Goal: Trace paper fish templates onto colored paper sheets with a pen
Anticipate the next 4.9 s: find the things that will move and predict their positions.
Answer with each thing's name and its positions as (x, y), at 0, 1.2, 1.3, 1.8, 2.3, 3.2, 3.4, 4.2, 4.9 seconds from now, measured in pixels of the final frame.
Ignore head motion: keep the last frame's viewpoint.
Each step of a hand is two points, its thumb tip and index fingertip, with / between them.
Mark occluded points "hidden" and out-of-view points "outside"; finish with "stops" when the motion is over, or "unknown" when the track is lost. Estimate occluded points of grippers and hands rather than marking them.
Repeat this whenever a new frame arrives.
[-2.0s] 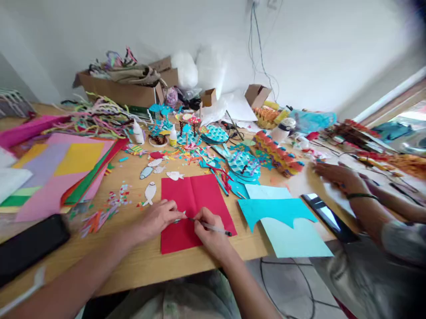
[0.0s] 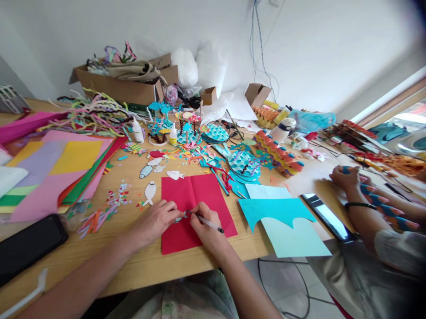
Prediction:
clear pen with black ends: (207, 222) (204, 222) (203, 223) (206, 219) (202, 223) (201, 221) (199, 219) (198, 220) (196, 218)
left hand: (176, 217)/(183, 217) (176, 217)/(183, 216) (175, 217)/(182, 217) (176, 217)/(184, 216) (175, 217)/(178, 219) (173, 224)/(181, 219) (172, 224)/(182, 219) (170, 225)/(180, 218) (168, 225)/(180, 218)
right hand: (194, 215)/(191, 217) (191, 216)/(189, 219) (190, 217)/(188, 220) (194, 214)/(192, 217) (190, 217)/(188, 219) (189, 216)/(186, 218) (187, 215)/(184, 217) (185, 215)/(184, 217) (184, 213)/(182, 216)

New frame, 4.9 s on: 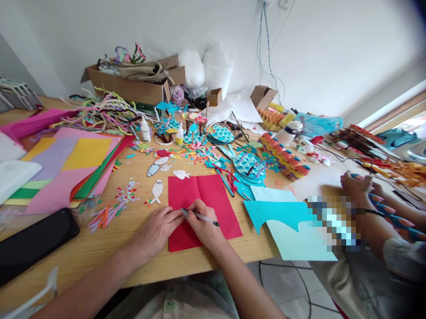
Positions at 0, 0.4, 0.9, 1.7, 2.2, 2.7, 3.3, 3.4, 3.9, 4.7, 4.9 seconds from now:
left hand: (175, 223)/(186, 217) (174, 224)/(185, 219) (172, 225)/(183, 219) (172, 225)/(182, 219) (170, 227)/(182, 220) (170, 229)/(183, 220) (171, 233)/(181, 224) (171, 233)/(180, 225) (170, 231)/(181, 222) (177, 205)/(182, 213) (181, 209)/(182, 214)
right hand: (191, 212)/(189, 215) (188, 211)/(186, 214) (186, 213)/(186, 215) (193, 213)/(192, 215) (186, 212)/(185, 215) (186, 213)/(185, 215) (184, 215)/(181, 217) (182, 216)/(180, 218) (185, 212)/(183, 214) (190, 212)/(187, 212) (190, 211)/(188, 211)

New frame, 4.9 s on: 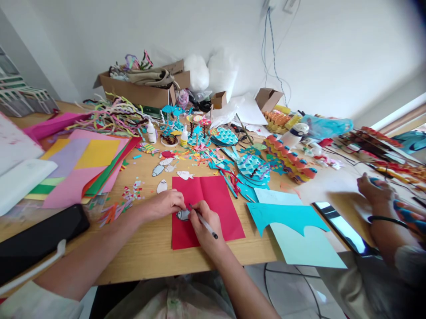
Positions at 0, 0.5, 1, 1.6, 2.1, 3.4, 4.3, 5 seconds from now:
clear pen with black ends: (205, 224) (206, 228) (198, 222) (197, 222) (197, 223) (210, 235) (201, 226) (201, 226)
right hand: (193, 211)/(191, 211) (191, 218)/(190, 220) (185, 216)/(183, 218) (184, 217)/(181, 219) (184, 218)/(180, 220) (193, 219)/(186, 221) (189, 218)/(186, 211) (189, 219)/(187, 211)

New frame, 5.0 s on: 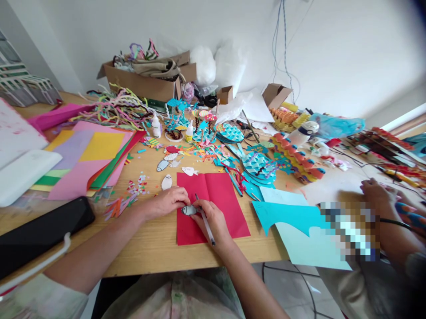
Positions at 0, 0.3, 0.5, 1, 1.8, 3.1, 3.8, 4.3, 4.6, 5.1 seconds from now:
clear pen with black ends: (206, 222) (206, 222) (206, 222) (206, 221) (215, 224) (204, 217) stops
right hand: (194, 215)/(192, 207) (194, 215)/(193, 207) (194, 215)/(193, 207) (194, 215)/(192, 207) (197, 217)/(193, 217) (190, 215)/(188, 215) stops

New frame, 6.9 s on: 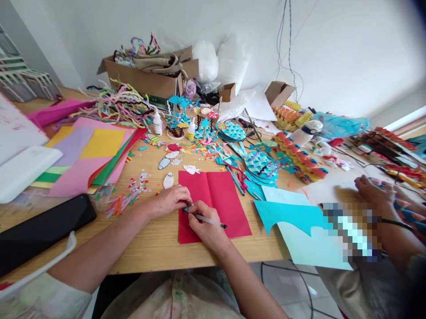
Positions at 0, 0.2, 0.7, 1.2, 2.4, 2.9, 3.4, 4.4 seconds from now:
clear pen with black ends: (207, 220) (210, 219) (207, 220) (210, 222) (232, 224) (229, 225) (219, 224) (207, 222)
right hand: (192, 216)/(191, 217) (193, 215)/(193, 216) (192, 216)/(191, 217) (193, 217)/(192, 218) (214, 220)/(213, 222) (214, 219)/(212, 221) (205, 221)/(201, 221) (193, 217)/(188, 216)

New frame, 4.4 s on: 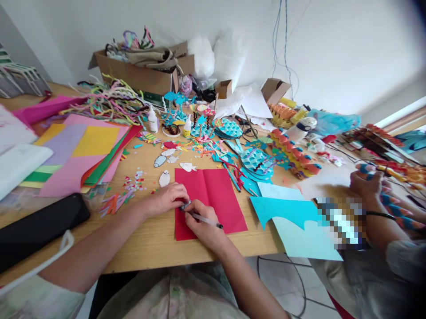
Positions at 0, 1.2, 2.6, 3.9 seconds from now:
clear pen with black ends: (203, 219) (211, 222) (218, 215) (207, 213)
right hand: (189, 214)/(185, 213) (196, 218)/(194, 218) (202, 213)/(201, 215) (200, 209)/(194, 198)

